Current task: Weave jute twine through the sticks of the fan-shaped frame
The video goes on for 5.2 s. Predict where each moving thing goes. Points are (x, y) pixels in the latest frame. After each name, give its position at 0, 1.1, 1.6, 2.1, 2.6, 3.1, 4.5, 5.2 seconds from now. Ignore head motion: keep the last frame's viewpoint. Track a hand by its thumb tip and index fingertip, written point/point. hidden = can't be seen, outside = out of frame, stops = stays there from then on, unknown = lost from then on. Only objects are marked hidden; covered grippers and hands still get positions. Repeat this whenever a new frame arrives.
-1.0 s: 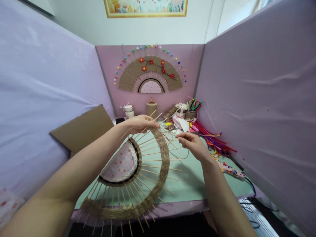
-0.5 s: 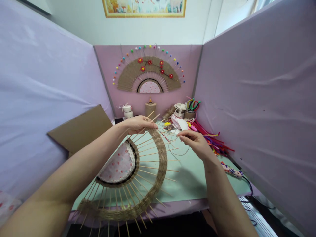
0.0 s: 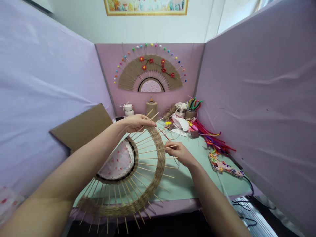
fan-shaped stick frame with jute weave: (133, 174) (135, 178) stops
strand of jute twine: (170, 147) (169, 148) (169, 149) (171, 150) (174, 149) (172, 148) (179, 156) (180, 157)
left hand: (158, 126)/(154, 127) (156, 132)/(151, 137) (151, 143)/(156, 141) (155, 148)/(160, 148) (155, 148)/(159, 150) (155, 148)/(159, 150) (153, 146)/(160, 146) (159, 170)/(165, 161)
right hand: (164, 150)/(163, 152) (165, 153)/(165, 156) (166, 154)/(167, 158) (169, 155)/(170, 160) (176, 153)/(174, 154) (169, 156)/(167, 158) (165, 168)/(165, 170) (172, 171)/(169, 172)

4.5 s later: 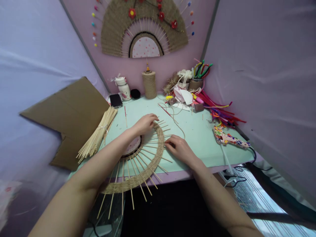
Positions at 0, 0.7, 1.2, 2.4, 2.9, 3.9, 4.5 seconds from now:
fan-shaped stick frame with jute weave: (136, 155) (137, 155) (138, 155) (141, 160) (142, 155) (143, 153) (144, 153)
strand of jute twine: (181, 132) (181, 133) (183, 134) (197, 144) (196, 143) (196, 146) (190, 150)
left hand: (152, 123)/(159, 122) (159, 146)/(165, 137) (160, 145)/(168, 141) (162, 154)/(171, 148) (165, 145)/(172, 137) (165, 144)/(172, 143) (166, 140)/(172, 140)
right hand: (166, 144)/(165, 146) (173, 147)/(170, 147) (173, 149)/(168, 147) (180, 177)/(171, 170) (173, 163)/(167, 160) (179, 176)/(173, 170) (178, 179)/(171, 172)

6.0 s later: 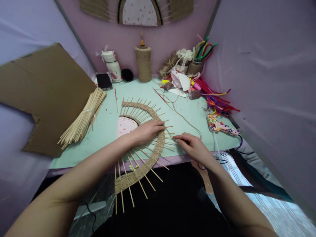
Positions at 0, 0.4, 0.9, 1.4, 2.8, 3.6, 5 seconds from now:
fan-shaped stick frame with jute weave: (139, 142) (139, 141) (137, 143) (136, 145) (140, 136) stops
left hand: (157, 129)/(166, 128) (160, 131)/(168, 131) (157, 132)/(167, 132) (158, 136)/(168, 135) (154, 119)/(159, 114) (163, 128)/(167, 129) (161, 127)/(167, 129)
right hand: (178, 140)/(173, 139) (181, 143)/(174, 142) (183, 149)/(176, 144) (182, 153)/(176, 150) (176, 137)/(172, 137) (181, 136)/(176, 132) (176, 142)/(168, 141)

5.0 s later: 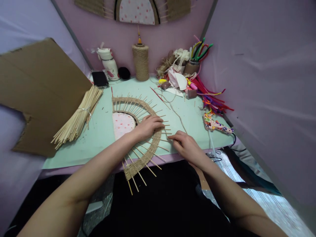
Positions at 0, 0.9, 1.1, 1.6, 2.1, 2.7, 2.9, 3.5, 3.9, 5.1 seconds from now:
fan-shaped stick frame with jute weave: (138, 133) (138, 130) (138, 127) (138, 126) (138, 125) (139, 128) stops
strand of jute twine: (182, 124) (182, 124) (184, 118) (184, 116) (180, 115) (184, 122) (187, 127) (187, 128) (188, 124) (193, 131)
left hand: (158, 126)/(165, 127) (160, 149)/(160, 132) (163, 135)/(159, 123) (166, 129)/(166, 118) (166, 129)/(167, 122) (167, 136)/(168, 128) (168, 141)/(169, 133) (168, 137)/(170, 128) (161, 131)/(167, 124) (163, 145)/(175, 139)
right hand: (173, 141)/(165, 140) (169, 141)/(164, 138) (171, 132)/(166, 128) (173, 129)/(168, 125) (177, 130)/(172, 128) (184, 139)/(176, 135) (185, 148)/(177, 142) (181, 148)/(173, 146) (177, 145)/(170, 144) (190, 153)/(183, 148)

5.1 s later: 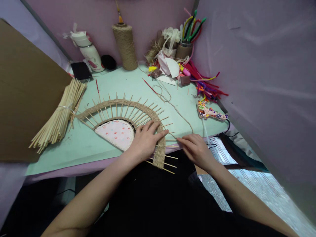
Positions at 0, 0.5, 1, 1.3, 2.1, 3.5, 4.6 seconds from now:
fan-shaped stick frame with jute weave: (128, 123) (128, 123) (127, 121) (127, 116) (128, 115) (131, 114) (128, 113)
strand of jute twine: (186, 121) (184, 122) (178, 122) (182, 119) (182, 122) (184, 124) (182, 126)
left hand: (155, 138)/(167, 131) (155, 137)/(167, 131) (154, 129)/(164, 119) (158, 123)/(166, 117) (160, 122)/(166, 120) (166, 133)/(173, 131) (173, 143)/(174, 141)
right hand: (183, 144)/(176, 139) (182, 144)/(178, 145) (172, 144)/(169, 144) (184, 135)/(178, 134) (186, 142)/(182, 142) (188, 143)/(183, 143) (186, 151)/(181, 149)

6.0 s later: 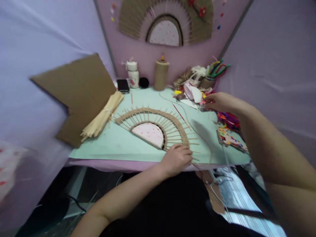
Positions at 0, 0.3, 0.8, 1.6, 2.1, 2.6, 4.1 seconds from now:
fan-shaped stick frame with jute weave: (154, 126) (155, 125) (156, 125) (158, 125) (158, 124) (161, 126) (156, 127)
strand of jute twine: (202, 132) (210, 149) (205, 154) (203, 136) (185, 135) stops
colorful patterned hot glue gun: (230, 140) (230, 140) (230, 140) (230, 140) (228, 137) hidden (212, 167)
left hand: (192, 161)/(190, 161) (194, 161)/(193, 160) (193, 160)/(194, 159) (194, 154)/(193, 156) (193, 154)/(193, 155) (192, 161)/(192, 161) (192, 165)/(190, 166)
right hand: (202, 98)/(202, 101) (215, 164)/(218, 169) (201, 166)/(204, 175) (231, 140)/(229, 140) (233, 146)/(230, 135) unknown

